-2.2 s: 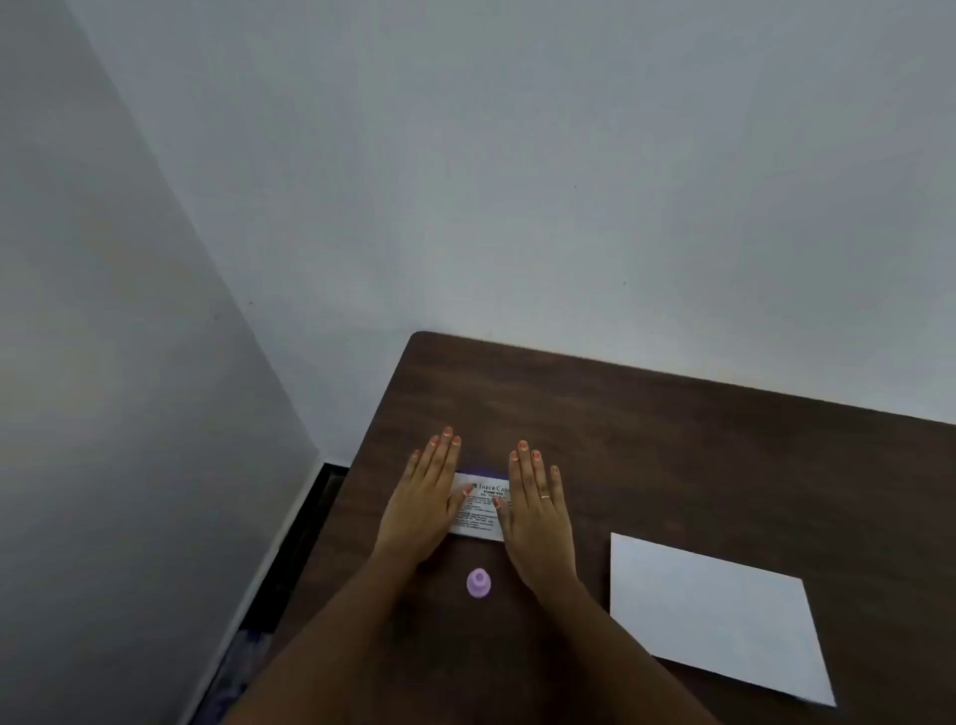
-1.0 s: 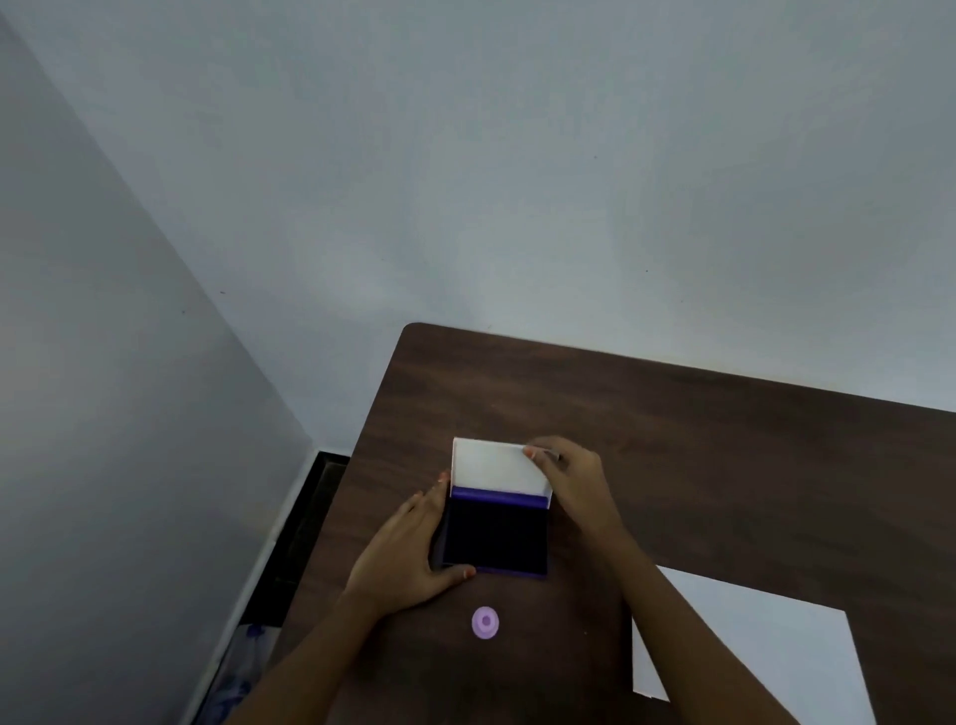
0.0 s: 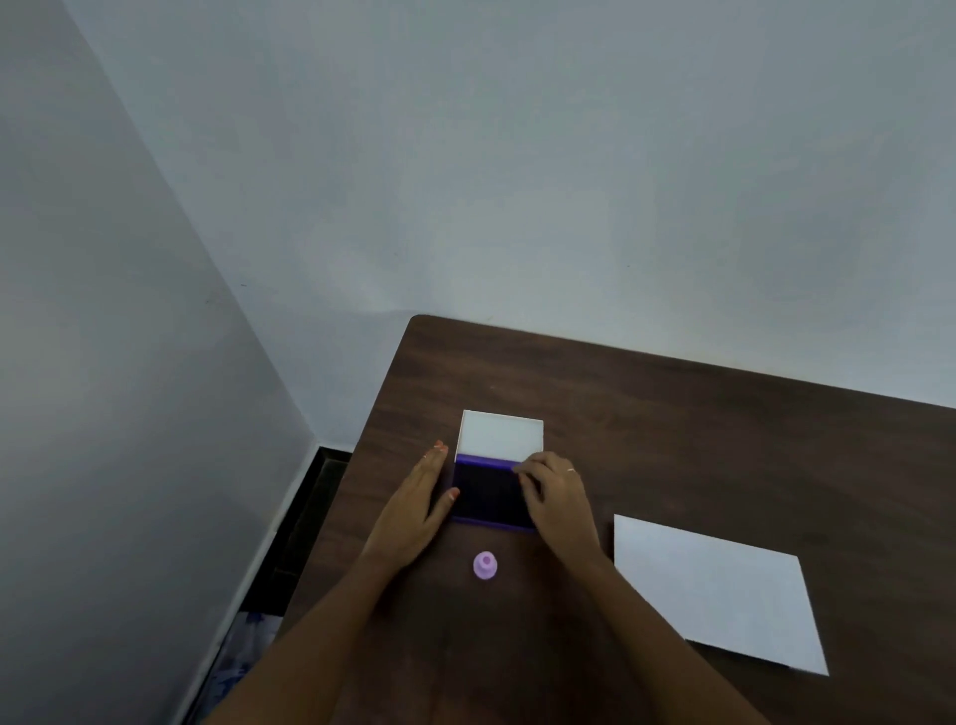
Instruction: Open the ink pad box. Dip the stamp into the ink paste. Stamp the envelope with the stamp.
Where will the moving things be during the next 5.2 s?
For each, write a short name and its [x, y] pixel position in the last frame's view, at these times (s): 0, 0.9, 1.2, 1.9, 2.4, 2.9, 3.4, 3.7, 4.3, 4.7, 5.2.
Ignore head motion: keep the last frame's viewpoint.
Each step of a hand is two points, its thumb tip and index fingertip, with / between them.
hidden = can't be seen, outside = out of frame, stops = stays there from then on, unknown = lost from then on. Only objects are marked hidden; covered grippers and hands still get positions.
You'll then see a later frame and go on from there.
small lilac stamp: [485, 565] [510, 548] [546, 528] [530, 501] [472, 482] [472, 483] [504, 463] [571, 463] [726, 507] [655, 521] [621, 528]
yellow smiley stamp cap: hidden [497, 554] [477, 545] [484, 581] stops
left hand: [456, 489]/[442, 441] [508, 563]/[499, 539] [488, 554]/[481, 535] [467, 538]/[461, 532] [468, 522]/[445, 471] [469, 524]/[446, 472] [466, 524]/[444, 474] [445, 502]/[432, 474] [665, 584]/[619, 510] [660, 593]/[606, 517] [656, 610]/[605, 533]
right hand: [525, 476]/[516, 468] [517, 549]/[510, 543] [549, 542]/[539, 527] [532, 498]/[531, 490] [470, 476]/[471, 469] [468, 483]/[472, 466] [504, 461]/[506, 455] [567, 467]/[557, 459] [741, 508]/[734, 503] [660, 511]/[659, 518] [619, 526]/[626, 518]

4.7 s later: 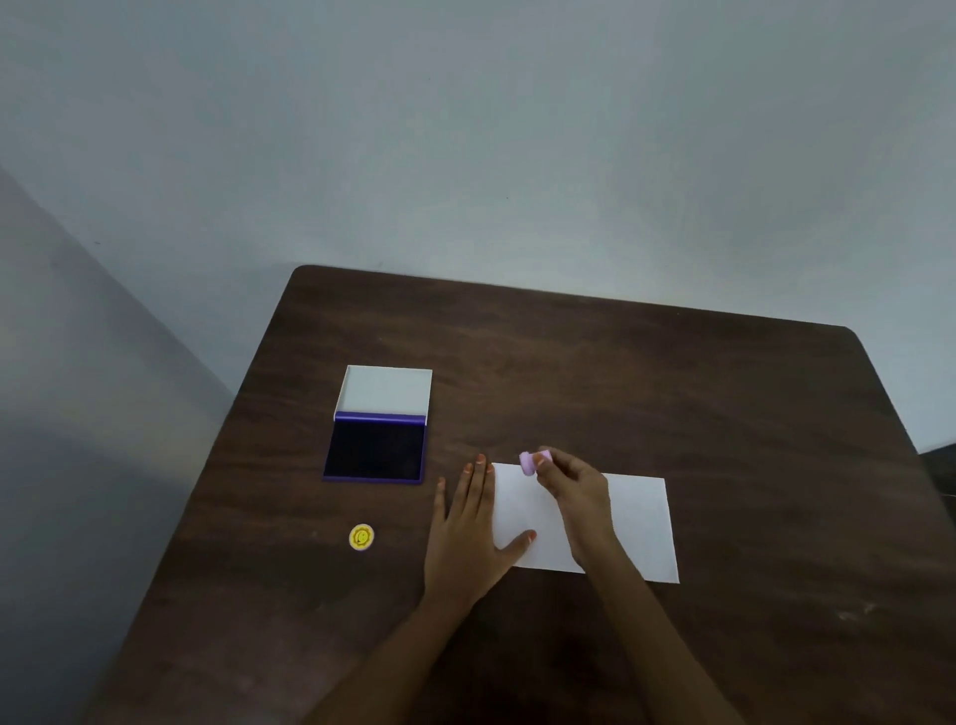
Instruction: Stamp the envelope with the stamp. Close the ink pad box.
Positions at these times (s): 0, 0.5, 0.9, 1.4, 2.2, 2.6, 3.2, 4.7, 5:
small lilac stamp: [533, 462] [509, 471] [508, 472] [506, 475] [507, 473] [587, 447] [588, 453] [488, 459] [424, 497]
left hand: [537, 530]/[491, 462] [535, 545]/[492, 477] [535, 546]/[494, 479] [533, 547]/[489, 481] [535, 549]/[490, 482] [535, 530]/[481, 460] [535, 531]/[482, 461] [380, 537]/[360, 494] [363, 538]/[363, 511]
right hand: [534, 453]/[533, 459] [501, 470]/[511, 460] [499, 471]/[514, 462] [494, 485]/[510, 465] [499, 475]/[508, 464] [591, 449]/[585, 449] [587, 455]/[579, 454] [493, 460]/[485, 455] [423, 497]/[417, 490]

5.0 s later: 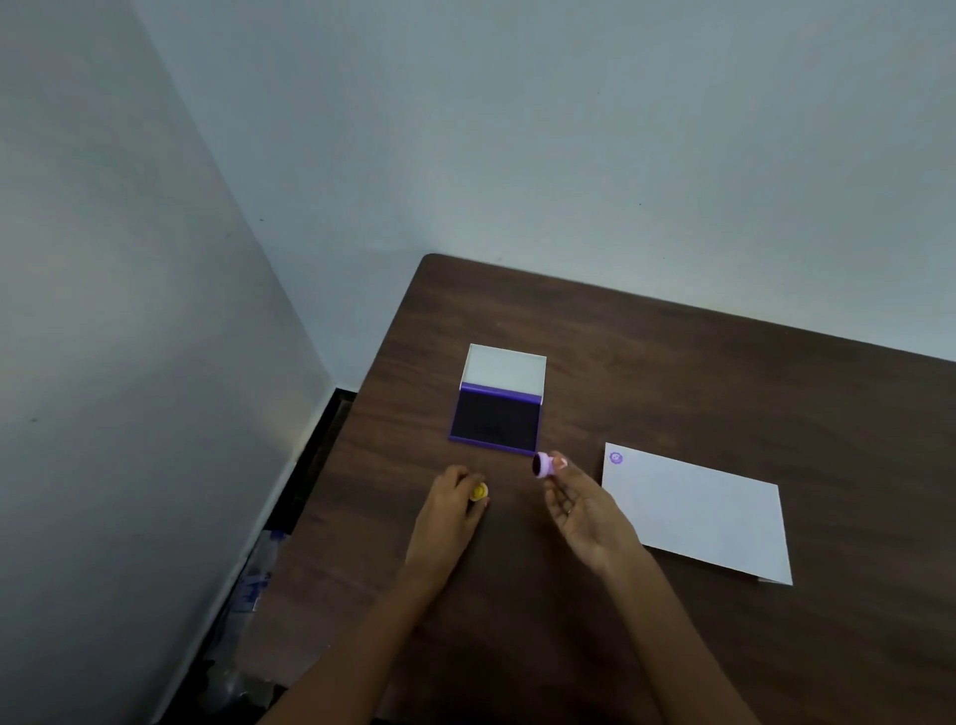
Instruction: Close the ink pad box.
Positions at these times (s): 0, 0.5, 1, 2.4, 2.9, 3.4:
purple ink pad box with white lid: [500, 398] [500, 398] [500, 398] [502, 396] [501, 415] [500, 418]
small lilac stamp: [547, 465] [510, 462] [508, 463] [477, 478] stops
yellow smiley stamp cap: [478, 490] [488, 470] [493, 464] hidden hidden hidden
left hand: [487, 495]/[485, 472] [485, 468]/[492, 458] [502, 465]/[500, 456] [476, 364]/[454, 353] [454, 418]/[462, 388] [456, 456]/[452, 407]
right hand: [551, 462]/[545, 455] [505, 460]/[511, 452] [490, 463]/[506, 454] [549, 360]/[551, 366] [540, 420]/[538, 400] [531, 457]/[529, 426]

